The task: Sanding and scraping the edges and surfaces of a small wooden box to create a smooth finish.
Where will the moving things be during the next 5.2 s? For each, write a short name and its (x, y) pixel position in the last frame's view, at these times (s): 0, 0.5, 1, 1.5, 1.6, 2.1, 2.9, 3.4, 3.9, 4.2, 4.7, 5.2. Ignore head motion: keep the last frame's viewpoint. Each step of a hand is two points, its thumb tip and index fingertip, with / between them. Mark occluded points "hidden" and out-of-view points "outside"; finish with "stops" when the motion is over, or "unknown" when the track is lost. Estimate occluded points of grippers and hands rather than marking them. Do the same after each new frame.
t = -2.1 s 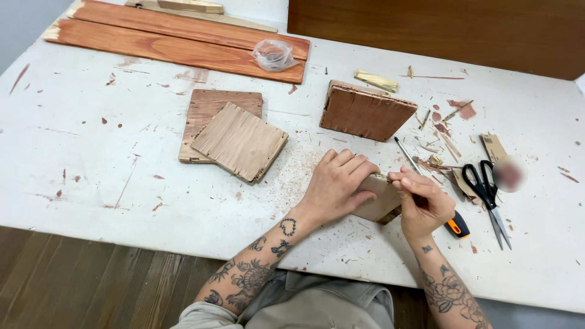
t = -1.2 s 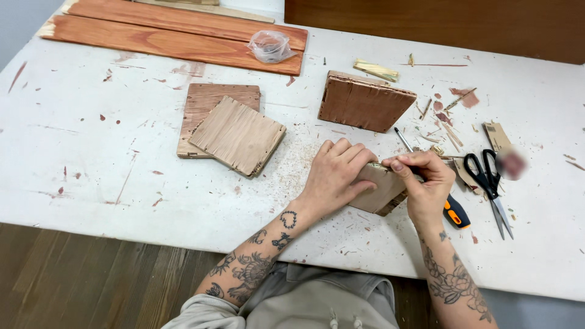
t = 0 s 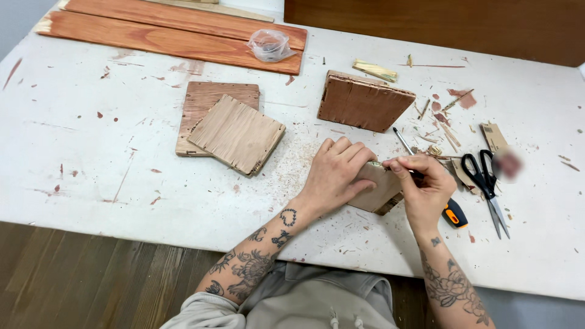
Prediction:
right hand: (390, 162)/(398, 164) (388, 162)/(395, 160) (388, 163)/(396, 167) (392, 164)/(396, 168) (390, 164)/(396, 166) (389, 169)/(397, 169) (388, 170)/(396, 170) (390, 168)/(394, 173) (387, 158)/(392, 158) (385, 158)/(390, 154) (392, 158)/(398, 160) (391, 156)/(391, 159)

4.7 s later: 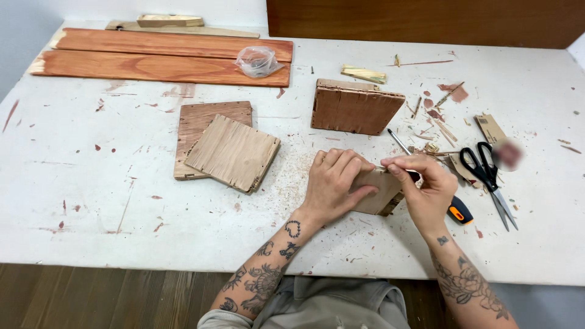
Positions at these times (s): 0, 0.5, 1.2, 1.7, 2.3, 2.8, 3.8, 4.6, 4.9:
right hand: (386, 165)/(392, 165) (384, 163)/(385, 166) (380, 160)/(383, 159) (379, 159)/(380, 155) (380, 158)/(384, 152) (383, 160)/(384, 162) (383, 162)/(385, 168) (383, 172)/(390, 178) (382, 180)/(383, 187)

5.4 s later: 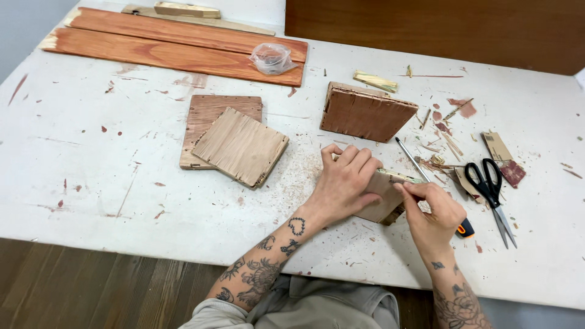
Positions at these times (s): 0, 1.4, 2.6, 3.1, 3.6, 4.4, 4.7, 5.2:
left hand: (376, 200)/(374, 170) (377, 199)/(378, 170) (377, 195)/(380, 163) (378, 196)/(380, 163) (391, 188)/(381, 168) (387, 186)/(378, 171) (386, 185)/(377, 170) (393, 187)/(375, 169)
right hand: (399, 183)/(403, 187) (394, 176)/(402, 177) (398, 169)/(403, 172) (400, 167)/(404, 168) (398, 171)/(403, 171) (404, 173)/(407, 175) (415, 176)/(420, 180) (419, 181)/(422, 184)

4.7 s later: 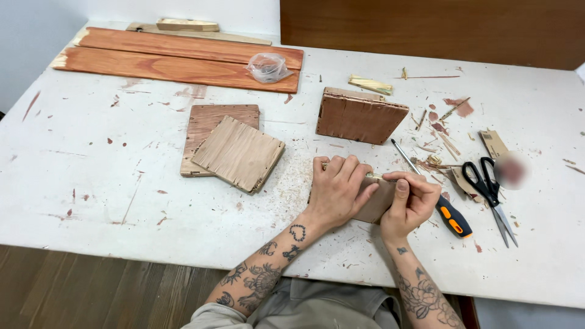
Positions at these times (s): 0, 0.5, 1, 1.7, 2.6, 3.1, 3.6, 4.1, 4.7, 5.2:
light plywood block with rough edges: (367, 197) (369, 198) (370, 199) (367, 201) (361, 204) (346, 146) (303, 139) (294, 135) (309, 138) (315, 145)
small maroon sandpaper piece: hidden hidden hidden hidden (360, 177) (359, 175) (358, 174) (357, 173) (382, 156) (386, 146)
left hand: (377, 186)/(368, 172) (383, 188)/(366, 171) (382, 187)/(370, 171) (388, 195)/(389, 171) (266, 62)/(258, 60) (318, 216)/(338, 145) (284, 175)/(305, 96) (242, 131)/(325, 100) (266, 114)/(326, 106) (262, 116)/(329, 116)
right hand: (405, 177)/(410, 180) (408, 181)/(412, 185) (407, 185)/(411, 187) (399, 183)/(404, 185) (392, 213)/(395, 200) (379, 155)/(370, 153) (337, 148)/(321, 154) (348, 186)/(367, 175) (377, 159)/(387, 156) (404, 140)/(380, 131)

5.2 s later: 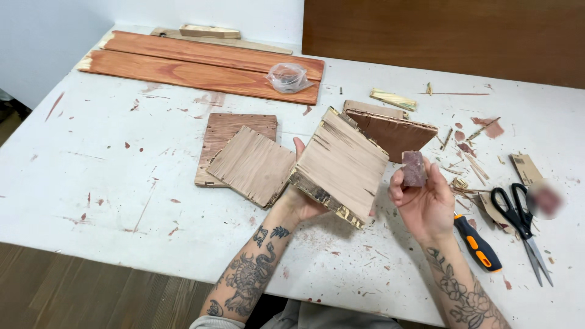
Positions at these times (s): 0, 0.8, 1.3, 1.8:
light plywood block with rough edges: (340, 167) (343, 136) (348, 137) (362, 160)
small maroon sandpaper piece: (413, 169) (416, 188) (417, 178) (409, 188)
left hand: (286, 135)/(356, 137) (332, 153)/(354, 146) (335, 155)/(353, 146) (351, 178)/(367, 174)
right hand: (435, 166)/(409, 155) (417, 190)/(424, 168) (428, 182)/(441, 162) (403, 189)/(407, 184)

